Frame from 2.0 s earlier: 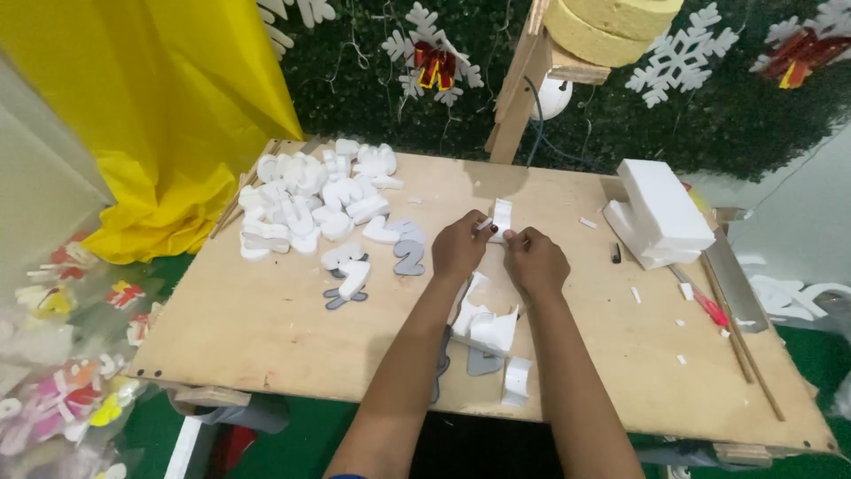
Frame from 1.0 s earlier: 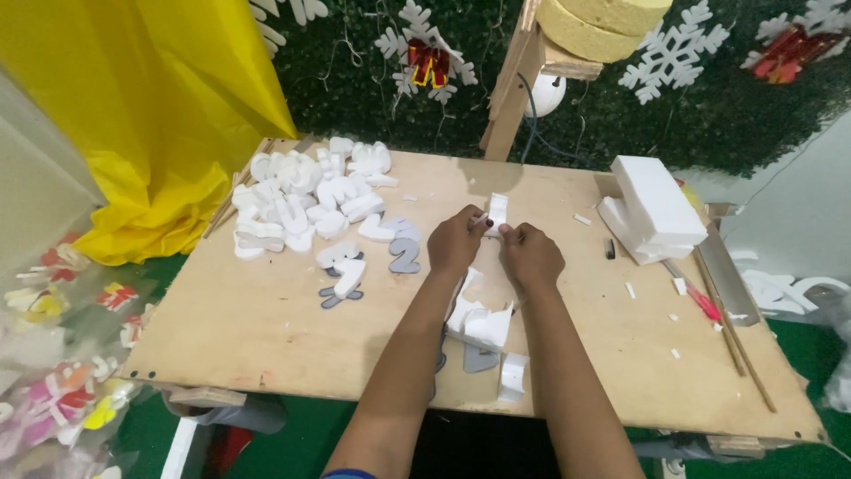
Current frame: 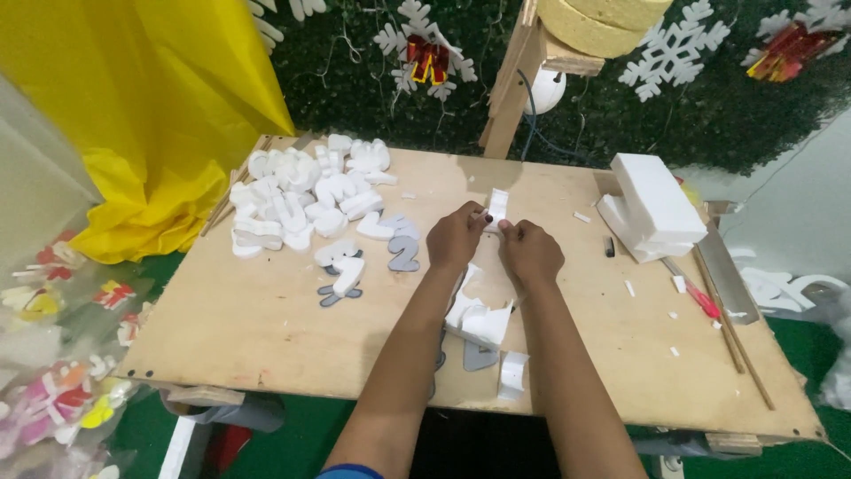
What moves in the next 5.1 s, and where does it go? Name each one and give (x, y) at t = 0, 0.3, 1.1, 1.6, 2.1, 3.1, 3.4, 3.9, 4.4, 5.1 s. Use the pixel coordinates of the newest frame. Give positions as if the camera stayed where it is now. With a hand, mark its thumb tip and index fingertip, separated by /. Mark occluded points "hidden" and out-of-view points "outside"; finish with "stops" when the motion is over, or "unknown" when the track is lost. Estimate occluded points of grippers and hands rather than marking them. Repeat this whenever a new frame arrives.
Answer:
white foam figure cutout: (493, 208) (495, 207) (479, 206) (482, 204) (462, 209) (320, 257) (312, 256) (328, 247) stops
white foam figure cutout: (501, 208) (502, 207) (514, 210) (516, 214) (545, 211) (392, 206) (378, 240) stops
large jagged white foam slab: (479, 317) (479, 317) (479, 317) (479, 317) (479, 317) (479, 317) (479, 317) (484, 319) (496, 319) (497, 325)
small white foam offcut block: (512, 375) (512, 375) (512, 375) (512, 375) (512, 375) (512, 375) (512, 375) (512, 375) (562, 358) (628, 330)
left hand: (482, 220)/(482, 213) (482, 219)/(483, 214) (457, 218)/(460, 190) (473, 220)/(472, 206) (464, 226)/(451, 213) (324, 255)/(305, 240) (315, 249)/(308, 242) (501, 358)/(485, 300) (491, 341)/(486, 322) (481, 326)/(486, 315)
right hand: (505, 219)/(512, 244) (506, 219)/(512, 245) (526, 229)/(536, 215) (508, 223)/(532, 216) (536, 218)/(555, 219) (373, 249)/(410, 200) (438, 245)/(439, 217) (641, 209)/(639, 211) (550, 368)/(555, 354) (500, 350)/(493, 318)

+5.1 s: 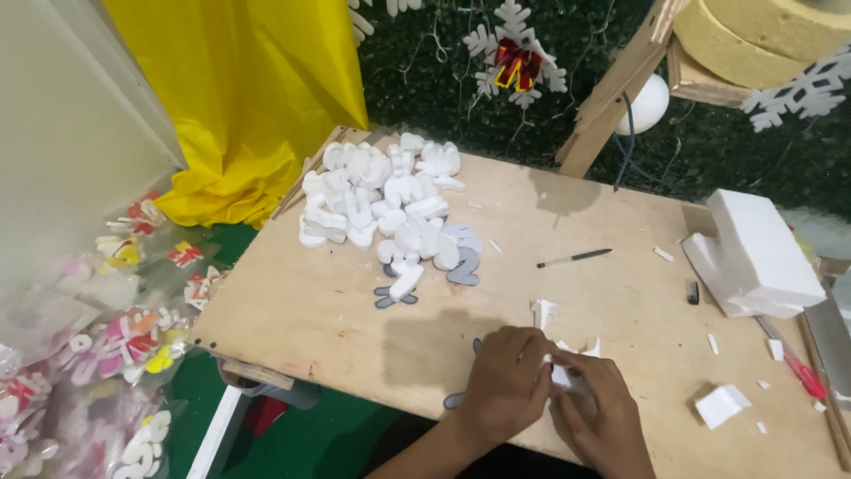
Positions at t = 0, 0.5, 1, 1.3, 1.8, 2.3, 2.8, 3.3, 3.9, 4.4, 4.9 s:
large jagged white foam slab: (560, 365) (557, 361) (535, 352) (446, 323) (452, 331) (483, 317) (488, 316) (468, 308) (447, 312) (467, 317) (465, 325)
small curved white foam scrap: hidden (527, 402) (527, 402) (527, 402) (562, 386) (588, 375) (667, 391) (690, 369) stops
gray letter X template: (455, 400) (455, 400) (455, 400) (455, 400) (455, 400) (455, 400) (455, 400) (480, 388) (478, 389) (526, 376) (547, 361)
gray letter L template: (523, 388) (523, 388) (523, 388) (523, 388) (547, 381) (576, 373) (589, 369) stops
left hand: (544, 363)/(551, 352) (543, 369)/(544, 343) (570, 401)/(562, 389) (490, 345)/(447, 305) (498, 355)/(449, 312) (499, 350)/(471, 296) (499, 351)/(475, 294) (489, 338)/(454, 284) (470, 341)/(430, 294) (479, 346)/(450, 298) (477, 354)/(447, 317)
right hand: (558, 390)/(555, 354) (547, 383)/(559, 340) (546, 408)/(554, 372) (534, 374)/(561, 334) (502, 383)/(496, 362) (589, 379)/(618, 347) (658, 394)/(661, 379) (459, 405)/(484, 371) (456, 406)/(472, 371) (512, 377)/(522, 376) (506, 376)/(501, 395)

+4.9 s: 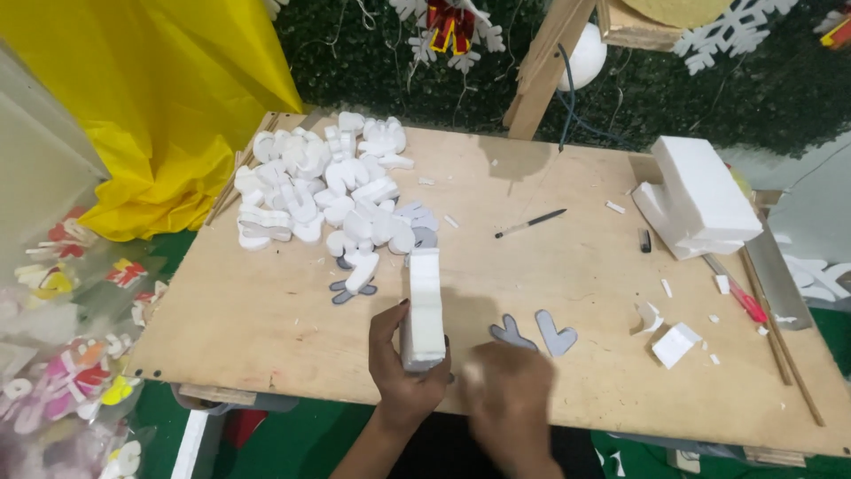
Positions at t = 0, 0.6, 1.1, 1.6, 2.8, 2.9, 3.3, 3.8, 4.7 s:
large jagged white foam slab: (424, 314) (432, 320) (456, 304) (456, 303) (501, 342) (500, 342) (501, 337) (507, 336) (501, 344)
gray letter X template: (512, 335) (512, 335) (512, 335) (510, 341) (478, 364) (477, 368) (488, 360) (488, 350) (489, 351)
gray letter Y template: hidden hidden (491, 367) (561, 311) (565, 322) stops
left hand: (441, 341)/(403, 309) (444, 347)/(412, 313) (474, 327)/(440, 281) (480, 330)/(441, 285) (458, 337)/(465, 323) (457, 340)/(458, 322) (474, 344)/(475, 332) (479, 352)/(482, 319) (485, 355)/(487, 336)
right hand: (472, 359)/(470, 378) (459, 391)/(452, 392) (514, 377)/(498, 370) (498, 351)/(507, 320) (474, 370)/(490, 354) (495, 370)/(502, 352) (488, 373)/(500, 358) (495, 361)/(509, 365) (546, 298)/(544, 290)

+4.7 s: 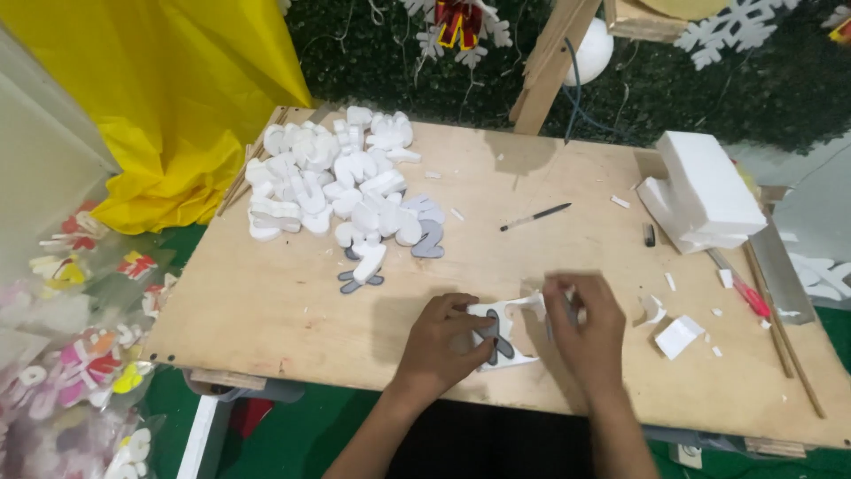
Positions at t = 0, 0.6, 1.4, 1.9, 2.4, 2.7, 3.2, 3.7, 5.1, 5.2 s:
black ballpoint pen: (536, 217) (539, 223) (540, 294) (553, 307) (578, 311) (557, 327) (555, 325) (551, 333) (560, 375) (562, 374)
right hand: (551, 287)/(549, 280) (562, 231)/(559, 221) (575, 296)/(571, 299) (570, 346)/(560, 324) (546, 291)/(553, 299) (535, 312)/(532, 296) (528, 320)/(527, 307) (528, 326)/(527, 320) (538, 348)/(523, 351) (544, 347)/(526, 355)

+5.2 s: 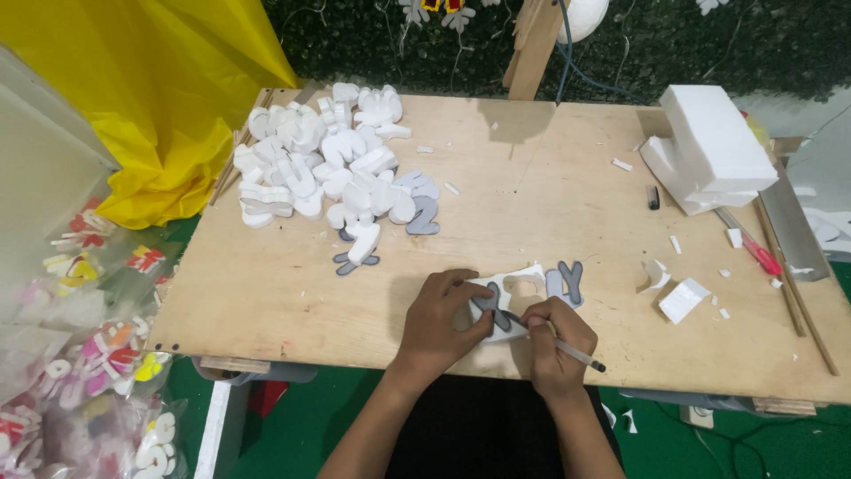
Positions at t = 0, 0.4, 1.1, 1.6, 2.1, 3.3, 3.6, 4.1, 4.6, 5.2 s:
black ballpoint pen: (558, 343) (572, 347) (557, 351) (571, 344) (553, 336) (553, 349) (567, 342) (552, 335) (546, 335) (538, 338)
left hand: (489, 313)/(490, 295) (489, 313)/(490, 295) (489, 313)/(490, 296) (488, 312)/(489, 296) (489, 313)/(490, 295) (483, 311)/(489, 295) (480, 312)/(490, 296) (487, 320)/(491, 299) (492, 332)/(491, 297) (492, 330)/(490, 297)
right hand: (540, 318)/(522, 326) (572, 316)/(537, 336) (543, 316)/(522, 336) (568, 310)/(540, 337) (535, 310)/(514, 318) (535, 317)/(522, 346) (557, 309)/(531, 335) (535, 311)/(519, 326) (528, 310)/(514, 325) (517, 310)/(511, 329)

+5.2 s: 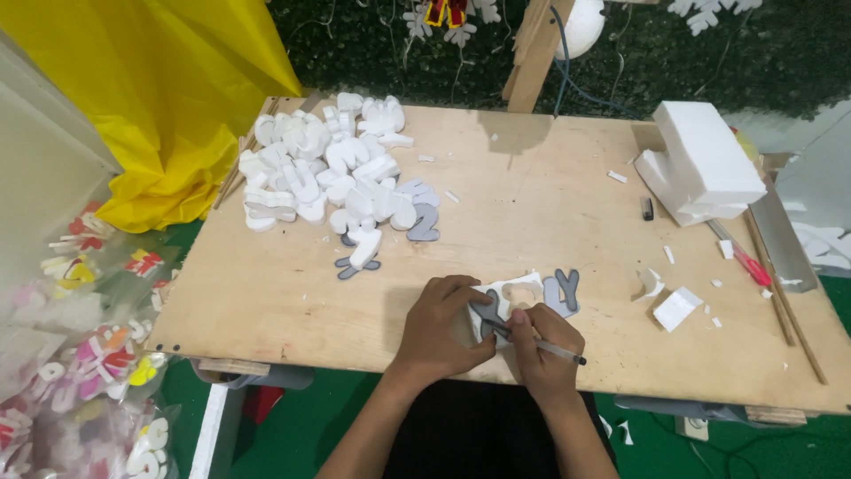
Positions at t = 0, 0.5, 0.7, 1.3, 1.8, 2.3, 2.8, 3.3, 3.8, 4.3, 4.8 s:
black ballpoint pen: (537, 342) (538, 344) (538, 346) (540, 353) (547, 352) (576, 347) (545, 334) (558, 335) (555, 327) (544, 333) (541, 332)
left hand: (491, 334)/(490, 302) (468, 310)/(489, 301) (470, 310)/(489, 301) (471, 312)/(488, 302) (482, 319)/(489, 303) (483, 319)/(490, 303) (489, 325)/(490, 300) (482, 318)/(497, 299) (485, 321)/(493, 295) stops
right hand: (517, 314)/(510, 333) (517, 315)/(508, 338) (517, 317)/(509, 339) (517, 324)/(508, 344) (535, 322)/(519, 347) (578, 318)/(547, 337) (534, 313)/(518, 311) (549, 311)/(536, 305) (544, 306)/(528, 299) (530, 316)/(510, 310) (521, 319)/(511, 309)

